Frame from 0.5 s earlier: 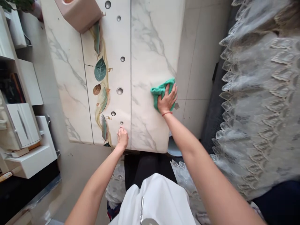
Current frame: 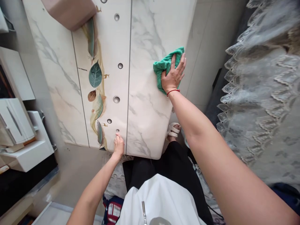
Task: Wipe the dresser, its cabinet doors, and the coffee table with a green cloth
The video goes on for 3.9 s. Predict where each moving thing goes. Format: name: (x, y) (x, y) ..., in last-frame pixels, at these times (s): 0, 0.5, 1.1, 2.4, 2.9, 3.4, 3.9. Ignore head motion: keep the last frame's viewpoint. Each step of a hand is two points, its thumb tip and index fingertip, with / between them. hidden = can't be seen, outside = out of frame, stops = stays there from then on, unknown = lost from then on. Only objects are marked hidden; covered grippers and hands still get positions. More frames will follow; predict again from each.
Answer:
green cloth: (168, 69) (149, 124) (147, 72) (121, 3) (124, 106) (88, 45) (114, 36)
pink tissue box: (70, 11) (70, 11) (70, 11) (47, 6) (70, 102) (80, 120) (78, 118)
left hand: (118, 142)/(118, 134) (120, 142)/(115, 136) (120, 143)/(120, 137) (69, 28)/(72, 21) (77, 115)/(82, 113) (87, 127)/(89, 126) (92, 70)/(83, 78)
right hand: (165, 70)/(175, 60) (149, 130)/(140, 125) (143, 85)/(138, 72) (125, 8)/(113, 12) (126, 109)/(121, 116) (88, 54)/(83, 50) (121, 38)/(113, 46)

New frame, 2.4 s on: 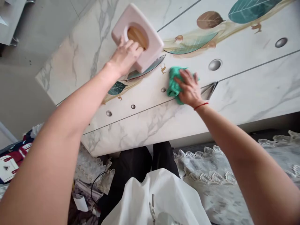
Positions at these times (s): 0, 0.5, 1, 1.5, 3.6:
green cloth: (179, 84) (110, 119) (138, 64) (154, 89) (98, 130)
pink tissue box: (138, 39) (79, 84) (74, 95) (78, 92) (78, 92)
left hand: (136, 58)/(143, 57) (73, 95)/(78, 94) (72, 105)/(74, 103) (113, 101)/(105, 89) (70, 114)/(74, 113)
right hand: (176, 89)/(172, 78) (109, 124)/(102, 121) (131, 68)/(132, 58) (155, 96)/(148, 89) (100, 132)/(95, 131)

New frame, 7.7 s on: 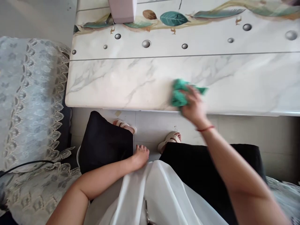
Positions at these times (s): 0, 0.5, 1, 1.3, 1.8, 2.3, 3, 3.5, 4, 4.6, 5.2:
green cloth: (184, 94) (134, 97) (103, 102) (214, 103) (121, 98) (87, 88) (234, 53) (116, 123) (158, 101) (184, 91) (181, 85)
right hand: (182, 98)/(177, 91) (128, 106)/(125, 94) (108, 107)/(96, 104) (206, 108)/(207, 100) (118, 104)/(108, 98) (86, 92)/(82, 89) (230, 34)/(216, 40) (101, 118)/(102, 120) unknown

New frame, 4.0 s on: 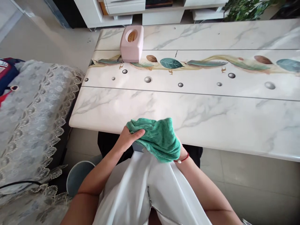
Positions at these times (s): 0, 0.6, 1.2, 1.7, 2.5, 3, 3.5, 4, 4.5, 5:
green cloth: (156, 138) (180, 126) (178, 117) (184, 86) (204, 110) (189, 115) (191, 124) (203, 57) (209, 122) (221, 75)
left hand: (141, 129)/(145, 126) (160, 120)/(167, 108) (178, 113)/(180, 102) (195, 73)/(195, 66) (210, 94)/(210, 96) (188, 117)/(191, 113) (191, 124)/(191, 123) (208, 52)/(207, 51) (209, 123)/(210, 121) unknown

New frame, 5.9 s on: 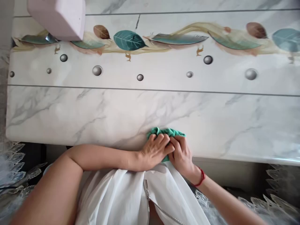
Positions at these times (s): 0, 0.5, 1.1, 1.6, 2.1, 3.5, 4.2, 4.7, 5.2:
green cloth: (165, 140) (140, 46) (127, 136) (128, 53) (116, 121) (92, 111) (84, 97) (62, 83) (44, 61)
left hand: (167, 142)/(170, 142) (141, 25)/(146, 28) (124, 140)/(130, 140) (121, 32)/(126, 24) (113, 114)/(118, 111) (88, 109)/(94, 105) (74, 88)/(73, 73) (50, 80)/(58, 76) (34, 61)/(32, 51)
right hand: (171, 141)/(166, 133) (145, 17)/(148, 17) (130, 138)/(128, 137) (123, 22)/(125, 24) (118, 113)/(119, 112) (88, 110)/(90, 108) (77, 87)/(76, 79) (52, 78)/(55, 77) (37, 59)/(39, 58)

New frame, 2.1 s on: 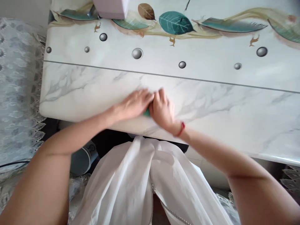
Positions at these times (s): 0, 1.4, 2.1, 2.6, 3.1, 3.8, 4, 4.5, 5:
green cloth: (148, 108) (124, 95) (115, 80) (94, 64) (79, 39) (58, 39) (58, 39) (131, 125) (52, 59)
left hand: (147, 100)/(151, 98) (120, 93)/(125, 90) (107, 70)/(109, 54) (85, 59)/(91, 56) (71, 36)/(69, 26) (51, 37)/(51, 29) (49, 44)/(45, 29) (130, 130)/(131, 126) (43, 61)/(42, 53)
right hand: (153, 99)/(152, 98) (122, 93)/(123, 92) (113, 69)/(111, 61) (89, 56)/(89, 57) (75, 35)/(74, 35) (49, 29)/(51, 27) (55, 35)/(51, 31) (133, 122)/(127, 121) (37, 55)/(42, 52)

